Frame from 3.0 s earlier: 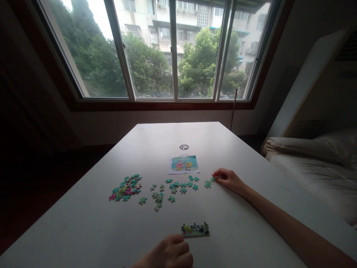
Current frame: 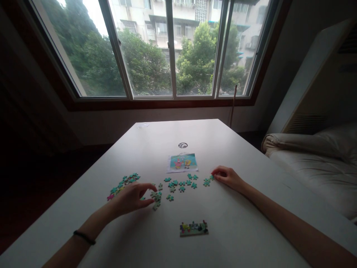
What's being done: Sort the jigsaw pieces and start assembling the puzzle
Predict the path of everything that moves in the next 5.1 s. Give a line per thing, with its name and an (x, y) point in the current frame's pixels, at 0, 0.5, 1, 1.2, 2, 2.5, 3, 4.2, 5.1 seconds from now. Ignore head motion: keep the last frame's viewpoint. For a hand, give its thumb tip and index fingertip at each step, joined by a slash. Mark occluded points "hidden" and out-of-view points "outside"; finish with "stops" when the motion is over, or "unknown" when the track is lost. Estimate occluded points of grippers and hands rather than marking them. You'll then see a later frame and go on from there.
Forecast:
assembled jigsaw strip: (194, 229) (194, 229) (194, 229) (194, 229) (194, 229) (194, 229) (194, 229) (195, 215) (194, 214)
green jigsaw piece: (170, 197) (170, 197) (170, 197) (170, 197) (170, 197) (171, 198) (180, 196) hidden hidden
left hand: (153, 199)/(154, 192) (152, 199)/(156, 196) (153, 200)/(160, 196) (153, 199)/(159, 198) (158, 197)/(162, 197) (164, 200)/(172, 194) (173, 216)/(184, 203) (175, 212)/(182, 210) (183, 221)/(184, 228)
right hand: (215, 176)/(212, 176) (215, 176)/(212, 175) (215, 176)/(212, 175) (215, 176)/(212, 175) (214, 176)/(212, 175) (215, 176)/(212, 176) (214, 176)/(212, 176) (200, 217)/(195, 215) (200, 216)/(195, 214)

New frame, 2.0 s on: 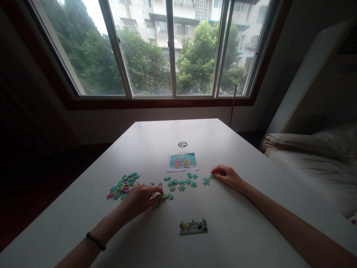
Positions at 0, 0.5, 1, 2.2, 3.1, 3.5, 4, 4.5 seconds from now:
assembled jigsaw strip: (194, 227) (194, 227) (194, 227) (195, 214) stops
green jigsaw piece: (170, 197) (170, 197) (180, 195) hidden hidden hidden hidden (180, 217)
left hand: (158, 195)/(161, 196) (164, 199)/(172, 193) (173, 214)/(184, 202) (175, 211)/(182, 208) (183, 220)/(183, 226) (185, 219)/(187, 223) (182, 219)/(185, 225) (171, 222)/(181, 215)
right hand: (214, 175)/(212, 174) (214, 175)/(212, 175) (214, 175)/(212, 175) (200, 216)/(195, 213) stops

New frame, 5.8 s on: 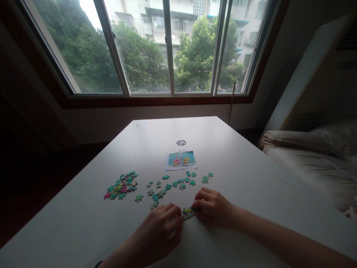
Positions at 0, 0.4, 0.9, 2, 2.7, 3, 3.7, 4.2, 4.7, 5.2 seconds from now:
left hand: (180, 224)/(183, 228) (179, 223)/(182, 229) (175, 215)/(180, 219) (187, 233)/(200, 222) (186, 233)/(198, 224) (186, 232)/(197, 223) (171, 209)/(176, 198) (175, 213)/(181, 201) (177, 214)/(182, 201) (184, 232)/(193, 225)
right hand: (198, 212)/(193, 210) (196, 214)/(194, 208) (204, 192)/(198, 193) (219, 171)/(216, 171) (219, 167)/(217, 167) (216, 170)/(213, 170) stops

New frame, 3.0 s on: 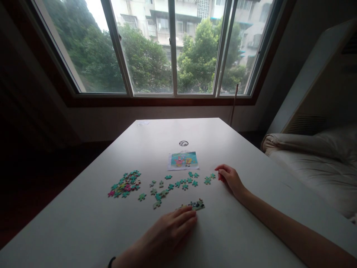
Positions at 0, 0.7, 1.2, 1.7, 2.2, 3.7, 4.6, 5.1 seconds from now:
left hand: (190, 231)/(201, 223) (175, 208)/(179, 197) (179, 212)/(185, 201) (181, 214)/(185, 200) (188, 231)/(197, 225) stops

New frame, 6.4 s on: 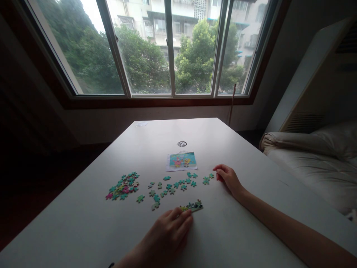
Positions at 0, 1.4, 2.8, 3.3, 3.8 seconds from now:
left hand: (186, 229)/(195, 222) (186, 229)/(194, 223) (149, 193)/(153, 194) (153, 191)/(152, 190) (153, 191)/(154, 192)

